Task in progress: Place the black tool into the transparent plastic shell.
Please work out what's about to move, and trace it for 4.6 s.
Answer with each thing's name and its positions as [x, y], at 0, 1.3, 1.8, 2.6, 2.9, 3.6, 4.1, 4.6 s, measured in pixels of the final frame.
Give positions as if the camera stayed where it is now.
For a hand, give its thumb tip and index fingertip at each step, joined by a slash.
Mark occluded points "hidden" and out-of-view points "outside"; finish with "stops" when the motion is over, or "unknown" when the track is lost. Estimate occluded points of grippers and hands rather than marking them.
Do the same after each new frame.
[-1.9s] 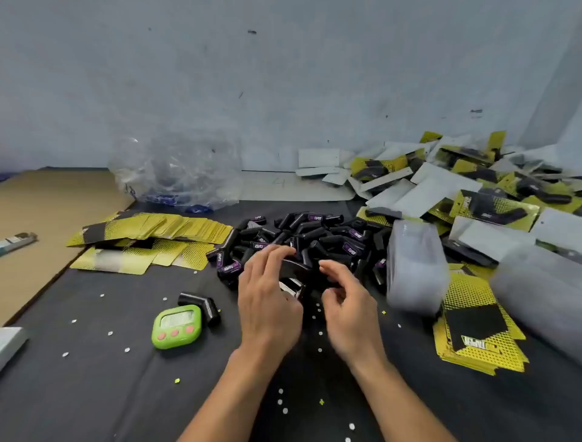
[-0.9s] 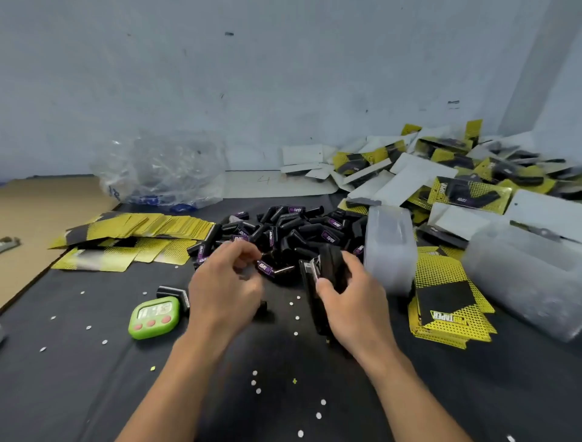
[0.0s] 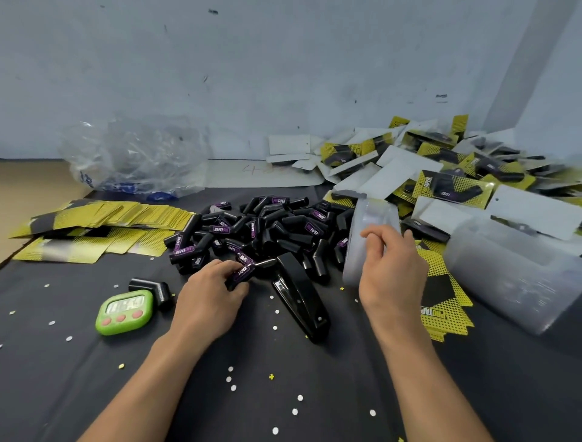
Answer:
black angled tool with purple label: [241, 273] [254, 275] [255, 275] [229, 256] [211, 242] [291, 267] [252, 305] [236, 332]
transparent plastic shell: hidden [366, 225] [362, 227] [350, 206] [246, 294] [259, 306] [247, 323] [238, 337]
left hand: [245, 278]/[244, 263] [261, 281]/[257, 263] [260, 283]/[259, 266] [238, 259]/[232, 241] [220, 249]/[217, 223] [228, 280]/[228, 270] [219, 299]/[230, 286] [215, 285]/[228, 300]
right hand: [379, 236]/[365, 237] [347, 261]/[347, 238] [340, 276]/[342, 236] [368, 217]/[354, 215] [238, 361]/[227, 343] [292, 276]/[301, 265] [268, 309]/[253, 304] [244, 331]/[246, 330]

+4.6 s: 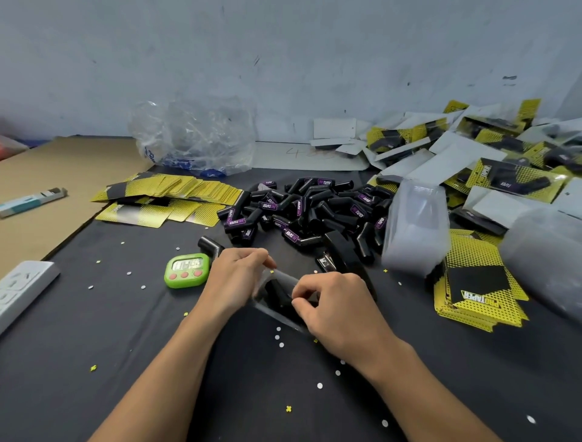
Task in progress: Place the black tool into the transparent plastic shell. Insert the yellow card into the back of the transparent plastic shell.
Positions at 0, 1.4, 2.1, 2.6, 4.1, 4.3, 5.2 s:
black angled tool with purple label: [282, 298] [325, 280] stops
transparent plastic shell: [284, 303] [320, 293] stops
stack of yellow cards: [477, 282] [472, 281] [466, 285] [508, 280] [271, 257] [269, 257] [276, 261]
left hand: [266, 253]/[276, 269] [290, 253]/[266, 236] [289, 258]/[267, 246] [296, 265]/[282, 253] [278, 241]/[271, 219] [294, 262]/[279, 225] [265, 239]/[276, 219]
right hand: [291, 296]/[293, 296] [472, 252]/[513, 254] [429, 267]/[469, 279] [468, 273]/[492, 266] [304, 266]/[301, 250] [315, 275]/[302, 260] [293, 293]/[282, 277]

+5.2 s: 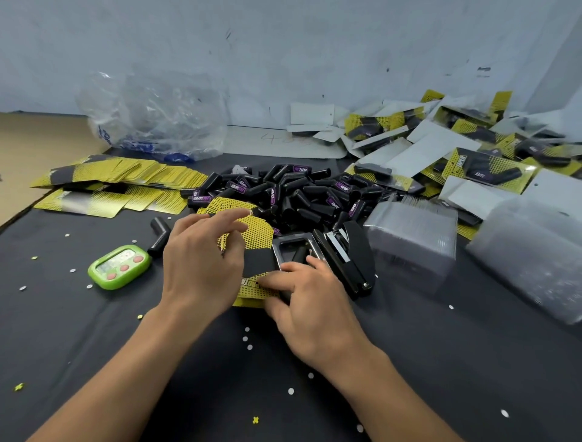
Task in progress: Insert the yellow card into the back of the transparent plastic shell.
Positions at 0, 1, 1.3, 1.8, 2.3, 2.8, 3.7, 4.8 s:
black angled tool with purple label: [299, 255] [299, 255] [304, 261] [303, 275] hidden hidden [308, 274] [325, 258]
transparent plastic shell: [297, 251] [297, 251] [299, 254] [304, 275] [319, 312] [321, 324] [315, 279] [326, 254]
stack of yellow cards: [244, 255] [219, 245] stops
yellow card with white back: [253, 259] [345, 208] [369, 295] [365, 331] [343, 282] [358, 295] [358, 353] [360, 337]
left hand: [233, 230]/[245, 208] [279, 247]/[289, 247] [299, 273]/[290, 279] [294, 288]/[284, 255] [302, 292]/[298, 266] [302, 273]/[307, 270] [297, 299]/[304, 278] [313, 277]/[315, 263]
right hand: [264, 289]/[252, 272] [384, 230]/[392, 232] [395, 334]/[383, 317] [415, 347]/[395, 376] [390, 294]/[386, 314] [396, 323]/[390, 309] [397, 407]/[371, 390] [377, 350]/[378, 345]

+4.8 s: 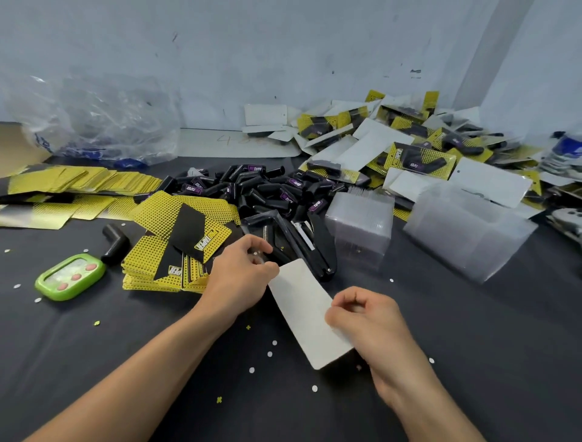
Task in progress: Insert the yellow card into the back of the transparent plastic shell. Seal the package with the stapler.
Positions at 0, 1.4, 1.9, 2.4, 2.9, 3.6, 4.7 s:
black angled tool with purple label: [276, 246] [280, 254] [278, 259] [279, 250] hidden hidden [269, 249]
transparent plastic shell: [275, 242] [283, 251] [280, 254] [282, 250] [270, 227] [282, 244] [274, 260]
yellow card with white back: [311, 313] [310, 337] [304, 350] [297, 326] [290, 286] [279, 254] [275, 261]
left hand: [270, 267]/[271, 253] [263, 273]/[253, 238] [265, 280]/[252, 224] [273, 293]/[248, 221] [268, 255]/[263, 240] [245, 227]/[238, 215] [269, 252]/[272, 244]
right hand: [326, 321]/[326, 317] [314, 295]/[308, 293] [296, 302]/[297, 297] [290, 281]/[311, 306] [287, 286]/[295, 318] [312, 289]/[317, 300] [298, 276]/[301, 282]

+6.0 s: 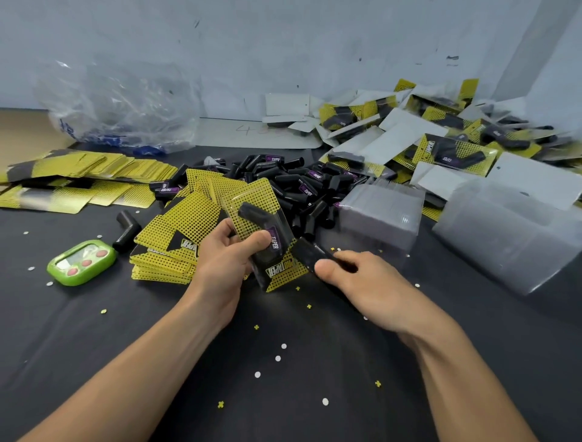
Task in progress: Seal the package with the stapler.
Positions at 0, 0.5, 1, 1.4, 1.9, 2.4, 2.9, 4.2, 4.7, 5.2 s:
black stapler: [320, 261] [317, 287] [310, 287] [310, 287] [310, 291] [313, 300] [341, 283] [347, 277] stops
black angled tool with purple label: [263, 230] [257, 212] [250, 207] [262, 213] [266, 216] [266, 222] [269, 223] [410, 174] stops
transparent plastic shell: [266, 235] [265, 217] [259, 210] [269, 212] [271, 214] [271, 222] [278, 234] [411, 177] stops
stack of transparent plastic shells: [381, 219] [381, 219] [381, 219] [381, 219] [381, 219] [381, 219] [381, 219] [381, 219] [381, 211] [382, 205]
yellow card with white back: [266, 235] [266, 217] [259, 210] [269, 212] [271, 214] [271, 222] [278, 234] [411, 176] stops
yellow card with white back: hidden hidden hidden hidden hidden hidden hidden [233, 219] [284, 227] [295, 219]
left hand: [268, 238]/[261, 224] [254, 218]/[258, 203] [249, 213]/[250, 191] [265, 220]/[265, 199] [266, 223]/[265, 200] [268, 224]/[265, 208] [270, 224]/[276, 212] [260, 245]/[261, 221] [291, 269]/[309, 235] [298, 268]/[297, 223]
right hand: [312, 262]/[321, 269] [314, 317]/[310, 277] [305, 310]/[303, 274] [311, 309]/[305, 274] [307, 301]/[302, 271] [304, 289]/[301, 277] [349, 234]/[349, 228] [311, 231]/[308, 219] [350, 199]/[338, 187] [379, 236]/[371, 197]

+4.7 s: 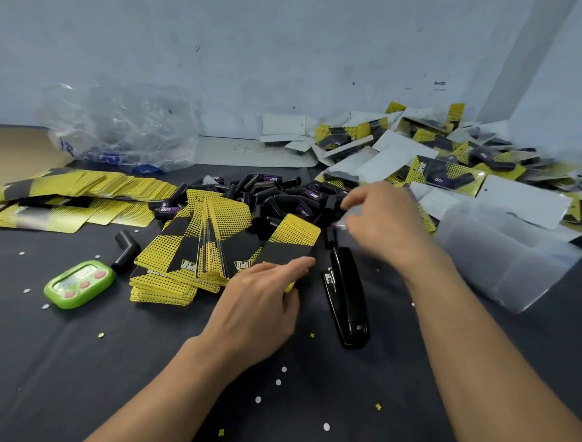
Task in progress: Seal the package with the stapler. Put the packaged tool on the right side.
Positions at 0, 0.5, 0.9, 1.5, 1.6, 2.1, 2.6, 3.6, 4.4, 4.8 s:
stack of transparent plastic shells: [379, 234] [379, 228] [403, 223] [404, 240] [408, 241] [426, 232] [433, 232] [438, 235] [419, 243] [419, 243]
yellow card with white back: [285, 248] [294, 240] [294, 241] [295, 242] [295, 242] [295, 242] [295, 242] [295, 242] [335, 217] [279, 285]
transparent plastic shell: hidden hidden hidden hidden hidden [374, 220] [382, 220] [260, 202] [263, 221] [279, 233]
left hand: [291, 290]/[309, 256] [298, 288]/[297, 243] [300, 289]/[296, 239] [299, 284]/[294, 240] [301, 279]/[295, 237] [330, 229]/[328, 238] [367, 237]/[369, 230] [237, 219]/[240, 212] [241, 258]/[246, 249] [258, 257]/[270, 256]
right hand: [349, 220]/[336, 209] [377, 255]/[368, 217] [333, 232]/[335, 218] [407, 234]/[421, 216] [400, 251]/[413, 226] [366, 242]/[371, 237] [371, 241]/[371, 242] [363, 236]/[375, 212] [372, 242]/[363, 213] [303, 338]/[290, 332]

